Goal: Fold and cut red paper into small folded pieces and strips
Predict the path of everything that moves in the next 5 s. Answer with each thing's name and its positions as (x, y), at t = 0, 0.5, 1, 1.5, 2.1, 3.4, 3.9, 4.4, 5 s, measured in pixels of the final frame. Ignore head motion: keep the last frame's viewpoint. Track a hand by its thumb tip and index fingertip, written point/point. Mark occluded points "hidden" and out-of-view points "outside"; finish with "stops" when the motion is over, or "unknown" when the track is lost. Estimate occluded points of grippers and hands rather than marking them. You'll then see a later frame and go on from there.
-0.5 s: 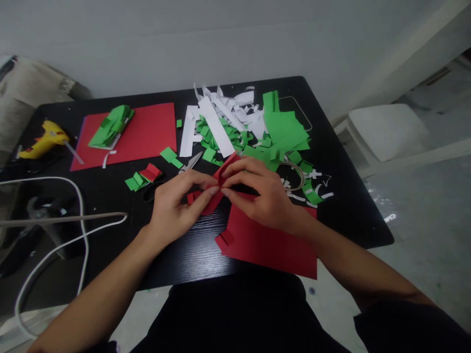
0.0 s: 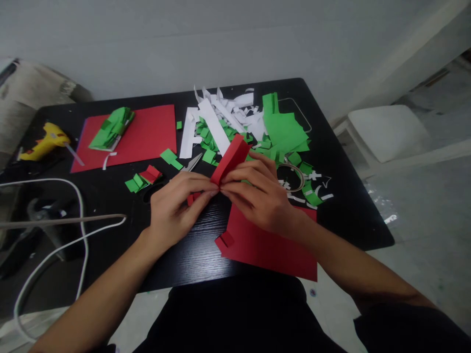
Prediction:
red T-shaped folded paper: (228, 165) (217, 164) (226, 168) (224, 165) (229, 169) (230, 226) (230, 208) (228, 208) (225, 218)
left hand: (213, 192)/(219, 190) (202, 185)/(211, 189) (205, 192)/(204, 192) (217, 185)/(216, 197) (219, 185)/(218, 198) (208, 215)/(205, 222) (219, 200)/(217, 201) (218, 194)/(217, 193) (218, 197)/(219, 199)
right hand: (227, 190)/(219, 196) (216, 198)/(229, 166) (224, 184)/(223, 184) (218, 188)/(220, 182) (216, 189)/(216, 185) (216, 201)/(214, 203) (218, 193)/(218, 194) (220, 189)/(218, 185) (219, 196)/(219, 196)

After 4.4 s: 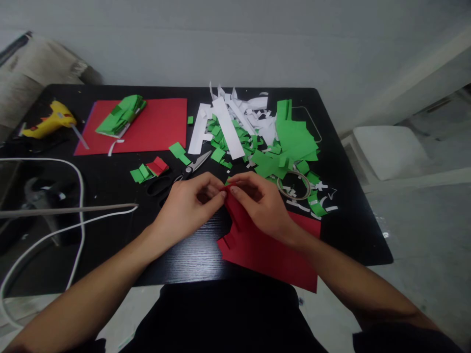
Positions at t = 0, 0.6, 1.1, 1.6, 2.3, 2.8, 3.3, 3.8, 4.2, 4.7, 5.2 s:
red T-shaped folded paper: (235, 209) (231, 219) (231, 220) (227, 223) (227, 230) (226, 228) (228, 234) (227, 233) (226, 224) (225, 224) (227, 217)
left hand: (226, 194)/(225, 193) (225, 197)/(226, 199) (227, 200)/(227, 203) (225, 202)/(227, 202) (219, 209)/(224, 204) (222, 205)/(225, 205) (221, 209)/(227, 211) (224, 210)/(226, 213) (220, 204)/(222, 207) (219, 203)/(221, 205) (216, 200)/(219, 204)
right hand: (230, 189)/(228, 184) (227, 195)/(227, 196) (230, 197)/(229, 199) (233, 201)/(225, 195) (236, 207)/(226, 208) (234, 205)/(227, 204) (235, 211)/(231, 202) (239, 209)/(229, 203) (240, 197)/(228, 191) (250, 205)/(227, 213) (243, 204)/(238, 205)

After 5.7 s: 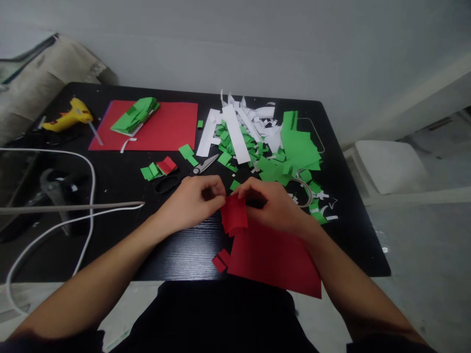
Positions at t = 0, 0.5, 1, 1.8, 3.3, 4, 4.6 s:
red T-shaped folded paper: (234, 212) (238, 202) (237, 189) stops
left hand: (221, 199)/(223, 202) (222, 206)/(238, 194) (233, 195)/(225, 190) (219, 186)/(232, 192) (235, 190)/(230, 190) (223, 185)/(233, 187) (236, 187)/(229, 187)
right hand: (242, 208)/(239, 203) (242, 201)/(242, 199) (236, 197)/(245, 182) (235, 192)/(238, 190) (233, 189)/(237, 191) (238, 190)/(236, 182) (235, 190)/(236, 186)

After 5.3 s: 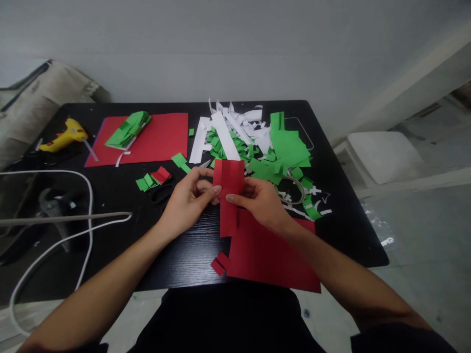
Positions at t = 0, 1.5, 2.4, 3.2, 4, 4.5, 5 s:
left hand: (224, 187)/(217, 177) (224, 188)/(218, 192) (213, 190)/(228, 191) (222, 185)/(221, 195) (228, 191)/(227, 197) (233, 196)/(226, 197) (229, 190)/(227, 197)
right hand: (224, 197)/(226, 186) (235, 178)/(234, 190) (229, 188)/(229, 187) stops

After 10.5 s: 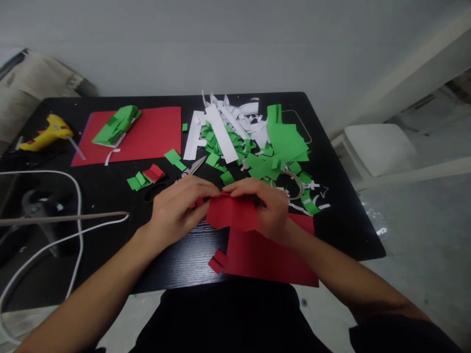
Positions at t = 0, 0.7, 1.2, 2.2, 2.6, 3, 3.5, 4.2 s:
red T-shaped folded paper: (232, 209) (232, 207) (232, 203) (227, 186) (226, 187) (226, 190) (223, 190) (222, 201)
left hand: (212, 200)/(224, 198) (213, 203)/(225, 198) (209, 198)/(222, 195) (225, 193)/(222, 191) (225, 191)/(216, 198) (227, 194)/(222, 193) (226, 193)/(218, 195) (205, 172)/(201, 173)
right hand: (236, 200)/(230, 201) (240, 196)/(228, 198) (239, 195)/(229, 196) (224, 189)/(229, 182) (224, 191)/(230, 182) (224, 194)/(224, 186) (224, 188)/(226, 190) (219, 201)/(226, 201)

